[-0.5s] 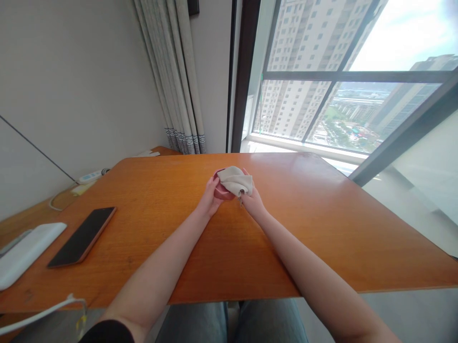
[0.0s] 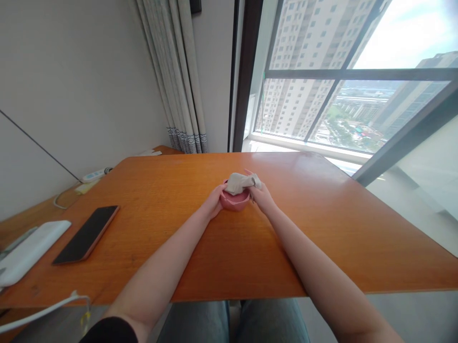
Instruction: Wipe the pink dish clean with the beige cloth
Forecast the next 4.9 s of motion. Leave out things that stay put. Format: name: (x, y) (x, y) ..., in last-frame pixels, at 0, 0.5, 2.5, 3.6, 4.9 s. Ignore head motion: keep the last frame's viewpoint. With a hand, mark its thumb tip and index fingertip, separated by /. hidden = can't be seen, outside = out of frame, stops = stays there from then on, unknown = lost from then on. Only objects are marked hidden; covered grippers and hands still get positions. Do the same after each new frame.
pink faceted dish: (235, 198) (239, 198) (235, 191) (235, 187) (238, 187)
beige cloth: (240, 183) (244, 184) (246, 175) (251, 175) (252, 172)

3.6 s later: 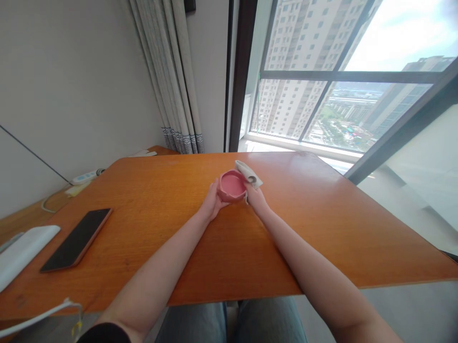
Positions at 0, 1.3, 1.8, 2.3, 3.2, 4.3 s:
pink faceted dish: (232, 187) (235, 187) (225, 182) (217, 184) (222, 186) (224, 187)
beige cloth: (248, 174) (249, 172) (243, 181) (237, 182) (240, 188) (241, 190)
right hand: (243, 179)/(240, 172) (244, 178)/(241, 170) (236, 188)/(233, 184) (234, 184)/(228, 185) (237, 182)/(235, 181) (238, 183)/(234, 182)

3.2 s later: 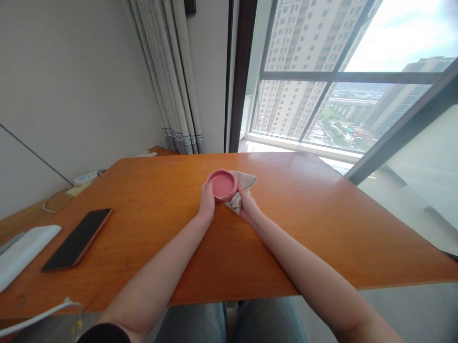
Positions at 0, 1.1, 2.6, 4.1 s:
pink faceted dish: (223, 186) (224, 187) (232, 191) (283, 179)
beige cloth: (240, 189) (241, 190) (248, 184) (238, 217)
right hand: (237, 182)/(235, 181) (238, 183)/(234, 182) (243, 180)/(239, 181) (294, 175)/(292, 174)

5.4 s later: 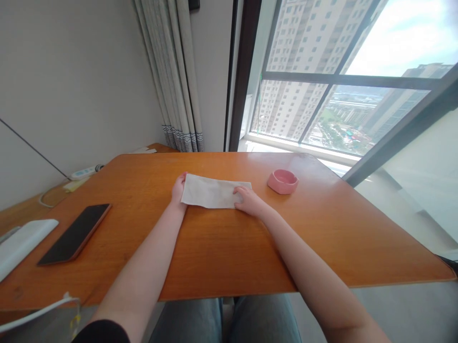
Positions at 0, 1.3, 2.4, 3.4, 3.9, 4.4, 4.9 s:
beige cloth: (215, 192) (219, 198) (216, 197) (206, 190) (217, 190) (217, 192) (226, 196)
left hand: (185, 177)/(189, 175) (191, 181)/(191, 185) (224, 200)/(226, 191) (180, 187)/(175, 180) (220, 196)/(225, 190) (232, 201)/(232, 199) (226, 199)/(225, 190)
right hand: (236, 205)/(232, 196) (255, 190)/(253, 186) (233, 193)/(237, 184) (234, 196)/(233, 188) (227, 201)/(227, 190) (237, 197)/(232, 188) (232, 189)/(230, 180)

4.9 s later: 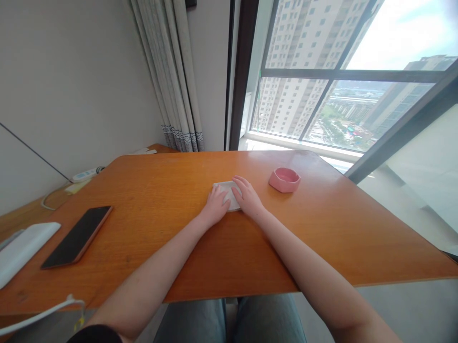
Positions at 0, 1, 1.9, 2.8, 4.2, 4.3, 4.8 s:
pink faceted dish: (285, 180) (285, 180) (285, 180) (235, 178) (152, 183) stops
beige cloth: (228, 195) (313, 218) (313, 218) (313, 218) (306, 216) (306, 215) (167, 217)
left hand: (227, 198)/(226, 190) (225, 201)/(225, 192) (227, 201)/(231, 195) (227, 198)/(229, 183) (168, 186)/(162, 176) (189, 189)/(188, 181) (187, 227)/(185, 223)
right hand: (233, 188)/(231, 179) (274, 202)/(271, 196) (253, 179)/(248, 171) (233, 187)/(232, 190) unknown

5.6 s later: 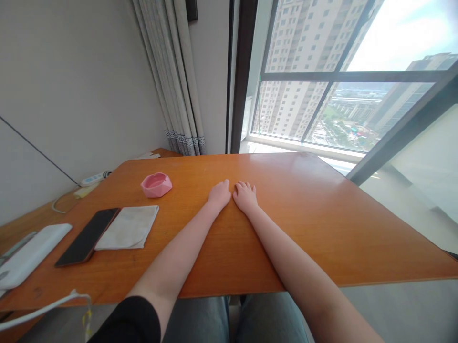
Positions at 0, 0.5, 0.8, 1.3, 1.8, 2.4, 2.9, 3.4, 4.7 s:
pink faceted dish: (156, 185) (156, 185) (156, 185) (155, 186) (191, 178) (229, 188) (230, 189) stops
beige cloth: (129, 227) (129, 227) (129, 227) (129, 227) (129, 227) (129, 227) (129, 227) (149, 227) (231, 189)
left hand: (228, 193)/(229, 191) (231, 192)/(232, 192) (232, 192)/(232, 193) (180, 182)/(170, 174) (198, 185)/(196, 183) (235, 197)/(235, 196) (181, 191)/(184, 185) (138, 224)/(137, 216) (218, 186)/(220, 182)
right hand: (235, 192)/(235, 187) (234, 192)/(229, 190) (233, 192)/(229, 190) (235, 193)/(230, 188) (240, 180)/(238, 178) (238, 184)/(235, 177) (241, 186)/(237, 178) (240, 185)/(237, 178) (227, 203)/(226, 192)

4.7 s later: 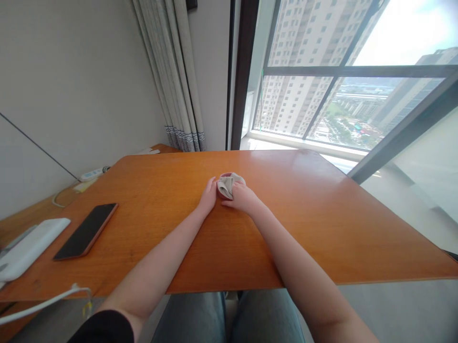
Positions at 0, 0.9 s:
pink faceted dish: (229, 189) (212, 175)
beige cloth: (230, 185) (217, 188)
left hand: (216, 182)/(218, 178) (205, 176)/(205, 172)
right hand: (225, 199)/(225, 188) (216, 196)/(208, 192)

